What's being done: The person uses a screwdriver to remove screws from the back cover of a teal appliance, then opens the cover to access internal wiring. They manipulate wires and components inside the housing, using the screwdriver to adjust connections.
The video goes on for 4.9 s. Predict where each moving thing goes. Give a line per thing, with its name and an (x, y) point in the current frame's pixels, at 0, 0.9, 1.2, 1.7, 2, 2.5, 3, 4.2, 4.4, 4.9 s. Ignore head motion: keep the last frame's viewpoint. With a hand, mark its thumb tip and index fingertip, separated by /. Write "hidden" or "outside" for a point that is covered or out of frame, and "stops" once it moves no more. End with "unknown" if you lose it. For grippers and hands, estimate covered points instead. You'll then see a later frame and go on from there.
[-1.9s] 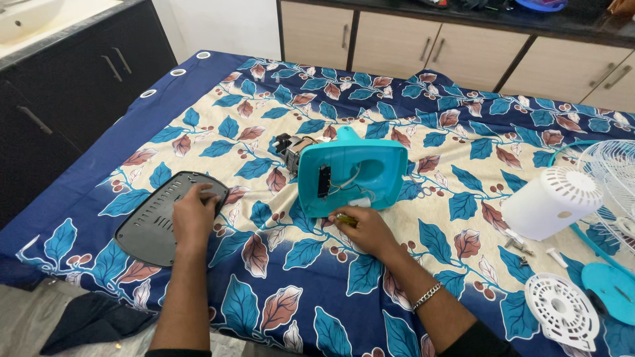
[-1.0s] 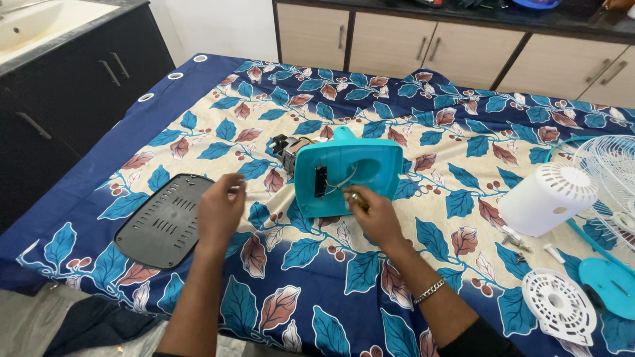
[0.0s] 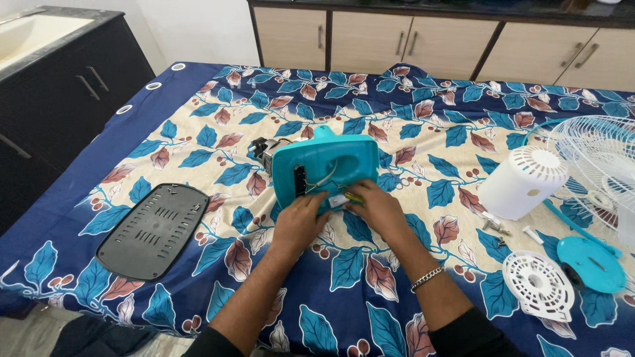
yellow screwdriver: (354, 197) (374, 189) (379, 183) (372, 186) (372, 187) (374, 187) (381, 189) (465, 179) (466, 183) (481, 201)
white cylindrical capacitor: (337, 200) (348, 186) (354, 179) (349, 184) (348, 184) (348, 184) (343, 187) (346, 199) stops
left hand: (330, 216)/(326, 192) (304, 186)/(298, 177) (288, 194)/(291, 162) (300, 202)/(295, 164) (300, 204)/(292, 165) (302, 206)/(293, 164) (302, 206)/(291, 165) (366, 222)/(364, 209) (363, 215)/(362, 204) (325, 196)/(320, 181)
right hand: (345, 208)/(347, 191) (349, 196)/(348, 180) (352, 188)/(354, 174) (347, 192)/(350, 178) (347, 193)/(349, 178) (346, 193)/(349, 179) (344, 196)/(347, 181) (424, 184)/(428, 176) (418, 190)/(426, 178) (398, 190)/(403, 187)

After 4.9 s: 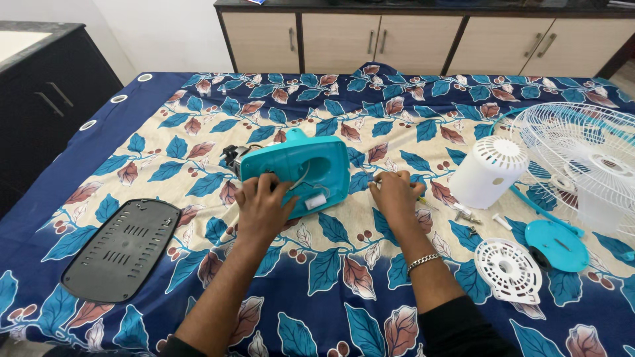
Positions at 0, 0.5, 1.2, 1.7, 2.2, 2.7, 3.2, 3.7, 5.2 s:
white cylindrical capacitor: (316, 201) (318, 200) (318, 204) (321, 210) (337, 218) (341, 217) (338, 212) (328, 211) (325, 220)
left hand: (295, 200)/(289, 185) (322, 214)/(311, 200) (304, 192)/(310, 195) (291, 193)/(298, 185) (301, 201)/(298, 180) (284, 192)/(286, 190) (310, 201)/(317, 195) (313, 204)/(302, 213) (310, 202)/(310, 201)
right hand: (371, 186)/(376, 183) (374, 188)/(379, 184) (376, 160)/(375, 157) (322, 205)/(323, 200) (329, 202)/(332, 196) (331, 202)/(333, 196) (333, 188)/(338, 186) (330, 197)/(334, 194) (321, 200)/(324, 197)

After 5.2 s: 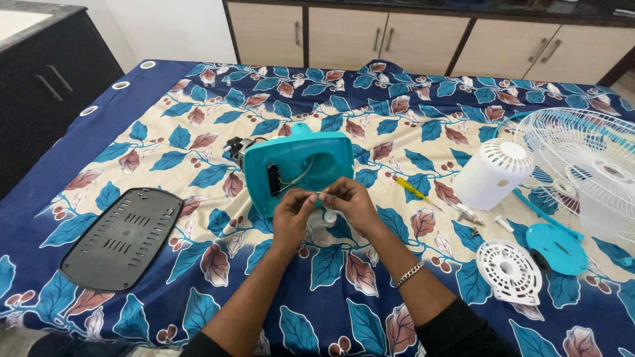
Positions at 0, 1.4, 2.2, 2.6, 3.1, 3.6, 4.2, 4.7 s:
white cylindrical capacitor: (329, 216) (354, 227) (349, 227) (350, 227) (352, 227) (352, 242) (350, 233) (347, 226)
left hand: (314, 198)/(315, 197) (331, 207)/(331, 201) (321, 204)/(321, 203) (321, 207)/(322, 204) (322, 209)/(324, 207) (326, 214)/(327, 209) (324, 209)/(321, 207) (323, 205)/(326, 193)
right hand: (325, 196)/(329, 193) (339, 206)/(336, 206) (386, 211)/(392, 207) (396, 212)/(396, 207) (365, 200)/(366, 197) (339, 207)/(331, 223) (333, 215)/(335, 209) (333, 206)/(333, 199)

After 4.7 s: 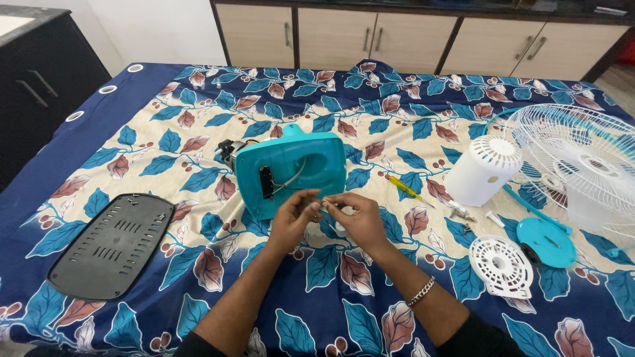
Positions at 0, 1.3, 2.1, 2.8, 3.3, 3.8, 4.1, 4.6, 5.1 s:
left hand: (315, 205)/(318, 194) (319, 211)/(321, 210) (315, 205)/(320, 201) (318, 205)/(318, 207) (310, 201)/(312, 193) (315, 215)/(317, 204) (317, 219)/(315, 209) (313, 205)/(317, 211) (314, 203)/(314, 196)
right hand: (326, 207)/(325, 200) (325, 212)/(326, 207) (330, 204)/(330, 202) (329, 208)/(329, 201) (331, 205)/(326, 206) (330, 209)/(324, 211) (328, 211)/(322, 216) (330, 206)/(324, 201) (325, 201)/(320, 205)

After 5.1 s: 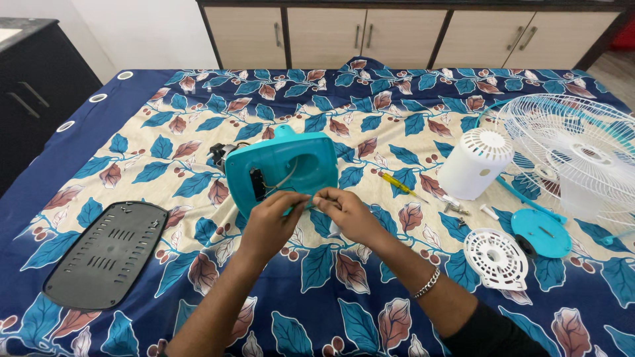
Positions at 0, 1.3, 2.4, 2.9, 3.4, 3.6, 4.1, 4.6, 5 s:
left hand: (305, 205)/(304, 197) (306, 210)/(305, 199) (307, 206)/(310, 210) (314, 209)/(311, 201) (311, 203)/(312, 202) (312, 207)/(309, 198) (314, 211)/(314, 210) (267, 202)/(252, 189) (259, 206)/(261, 200)
right hand: (316, 201)/(312, 206) (323, 196)/(318, 199) (319, 209)/(320, 203) (325, 205)/(322, 213) (321, 201)/(315, 205) (320, 203)/(315, 203) (326, 193)/(328, 190) (317, 209)/(325, 199) (282, 188)/(279, 179)

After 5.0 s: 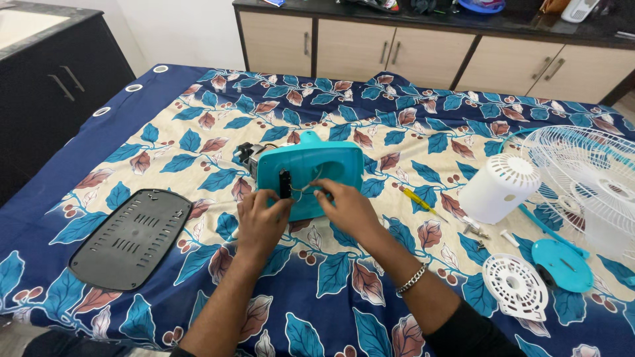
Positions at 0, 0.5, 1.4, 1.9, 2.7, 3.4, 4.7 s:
left hand: (288, 208)/(291, 202) (284, 206)/(274, 195) (286, 207)/(287, 201) (290, 210)/(286, 200) (291, 212)/(289, 206) (297, 213)/(294, 210) (288, 203)/(286, 196)
right hand: (315, 193)/(311, 183) (299, 201)/(299, 188) (300, 207)/(299, 195) (301, 206)/(300, 199) (301, 208)/(302, 201) (394, 224)/(393, 219) (403, 222)/(407, 215)

